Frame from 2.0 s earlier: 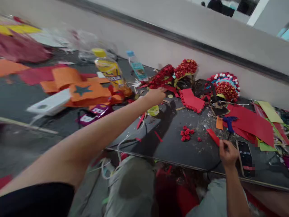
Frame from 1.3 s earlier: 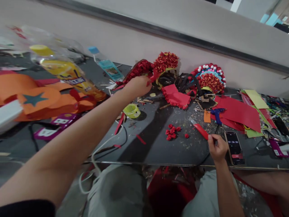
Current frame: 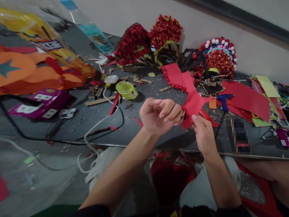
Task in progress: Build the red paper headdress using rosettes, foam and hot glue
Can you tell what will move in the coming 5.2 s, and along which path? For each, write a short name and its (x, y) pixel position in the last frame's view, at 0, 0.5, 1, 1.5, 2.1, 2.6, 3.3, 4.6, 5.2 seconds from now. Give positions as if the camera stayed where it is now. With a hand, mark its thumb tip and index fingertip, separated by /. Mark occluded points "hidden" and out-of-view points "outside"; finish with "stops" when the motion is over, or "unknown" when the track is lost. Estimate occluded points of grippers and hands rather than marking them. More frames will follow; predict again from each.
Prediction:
red paper offcut: (194, 104) (195, 105) (195, 107) (201, 107) (205, 104) (205, 106) (206, 107) (191, 111) (183, 130)
left hand: (166, 95)/(158, 117) (169, 99)/(167, 122) (174, 104)/(169, 124) (166, 98)/(160, 121) (170, 99)/(162, 122) (175, 104)/(171, 123) (174, 109)/(173, 126) (171, 103)/(165, 127) (186, 124)/(171, 137)
right hand: (192, 115)/(195, 129) (193, 116)/(187, 124) (195, 117)/(193, 128) (202, 114)/(199, 122) (202, 113)/(201, 116) (203, 114)/(200, 116) (203, 114)/(200, 114) (192, 117)/(193, 117) (188, 126)/(186, 124)

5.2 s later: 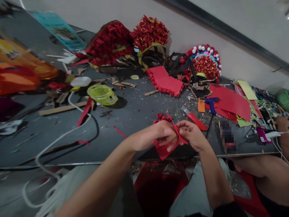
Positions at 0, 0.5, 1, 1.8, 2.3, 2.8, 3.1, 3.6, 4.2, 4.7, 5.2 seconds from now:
red paper offcut: (173, 137) (174, 143) (173, 149) (177, 136) (176, 135) (182, 127) (180, 126) (174, 121) (176, 119) (176, 119) (186, 116)
right hand: (178, 133)/(176, 130) (171, 143)/(175, 141) (175, 143)/(175, 142) (186, 126)/(183, 126) (184, 124)/(179, 127) (190, 117)/(184, 123) (176, 131)/(176, 130) (173, 135)/(172, 136) (180, 132)/(175, 133) (179, 138)/(177, 141) (172, 139)/(176, 139)

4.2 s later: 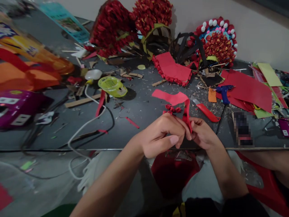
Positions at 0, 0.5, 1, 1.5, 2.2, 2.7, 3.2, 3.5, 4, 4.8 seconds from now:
red paper offcut: (185, 108) (185, 109) (196, 105) (204, 97) (208, 94) (181, 105) (176, 110) (180, 110) (193, 109) (179, 113)
left hand: (187, 138)/(169, 154) (187, 142)/(180, 154) (181, 133)/(172, 148) (159, 91)/(156, 115) (135, 82)/(145, 104) (127, 81)/(144, 122) (160, 116)/(159, 148) (157, 134)/(157, 153) (114, 92)/(137, 139) (160, 139)/(155, 146)
right hand: (190, 123)/(185, 124) (189, 130)/(187, 133) (182, 130)/(185, 130) (197, 117)/(196, 117) (202, 109)/(200, 111) (184, 122)/(181, 126) (181, 127)/(178, 137) (184, 130)/(180, 138) (190, 124)/(187, 134) (186, 129)/(182, 144)

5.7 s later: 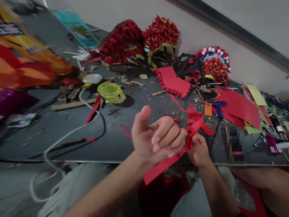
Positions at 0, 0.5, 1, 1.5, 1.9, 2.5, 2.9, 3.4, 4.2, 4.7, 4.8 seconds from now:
red paper offcut: (192, 127) (197, 119) (187, 118) (191, 122) (202, 118) (210, 117) (204, 119) (207, 114) (234, 107) (173, 134) (173, 134)
left hand: (155, 106)/(149, 148) (157, 101)/(161, 130) (159, 104)/(167, 130) (171, 111)/(171, 134) (167, 108)/(169, 132) (163, 106)/(166, 133) (163, 107)/(174, 146) (177, 124)/(182, 151) (202, 159)/(201, 140) (201, 160)/(194, 146) (201, 160)/(194, 147)
right hand: (192, 138)/(189, 149) (193, 135)/(187, 138) (187, 136)/(184, 141) (190, 139)/(185, 145) (193, 133)/(189, 141) (197, 132)/(193, 134) (190, 135)/(188, 137) (197, 124)/(194, 127) (225, 115)/(222, 115) (182, 141)/(183, 142) (182, 140)/(183, 142)

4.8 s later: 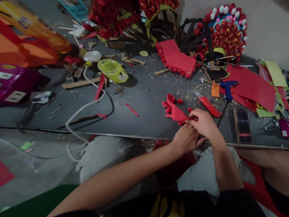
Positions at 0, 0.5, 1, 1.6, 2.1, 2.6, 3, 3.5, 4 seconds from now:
red paper offcut: (178, 114) (179, 114) (195, 94) (232, 82) (186, 95) (194, 90) (196, 92) (151, 141) (190, 94)
left hand: (206, 139)/(200, 127) (206, 139)/(200, 127) (208, 138)/(206, 121) (171, 93)/(197, 90) (160, 86)/(189, 88) (168, 88)/(196, 94) (162, 86)/(190, 88) (154, 84)/(182, 82) (162, 85)/(185, 86)
right hand: (187, 120)/(188, 121) (188, 120)/(188, 122) (199, 107)/(199, 108) (220, 97)/(221, 97) (195, 109)/(197, 109) (205, 104)/(203, 106) (198, 109)/(197, 111) (180, 123)/(179, 127) (195, 108)/(195, 110)

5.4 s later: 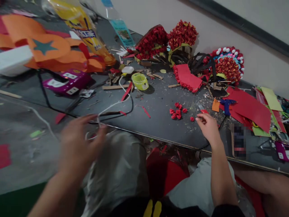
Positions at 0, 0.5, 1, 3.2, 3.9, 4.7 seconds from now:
black headdress frame with red paper panel: (192, 74) (192, 74) (192, 74) (192, 74) (194, 77) (189, 66)
left hand: (131, 123)/(130, 112) (189, 120)/(191, 113) (185, 114)/(187, 110) (179, 73)/(177, 74) (196, 69)/(193, 69) (188, 49)/(179, 52)
right hand: (197, 118)/(195, 117) (190, 119)/(186, 114) (192, 118)/(187, 117) unknown

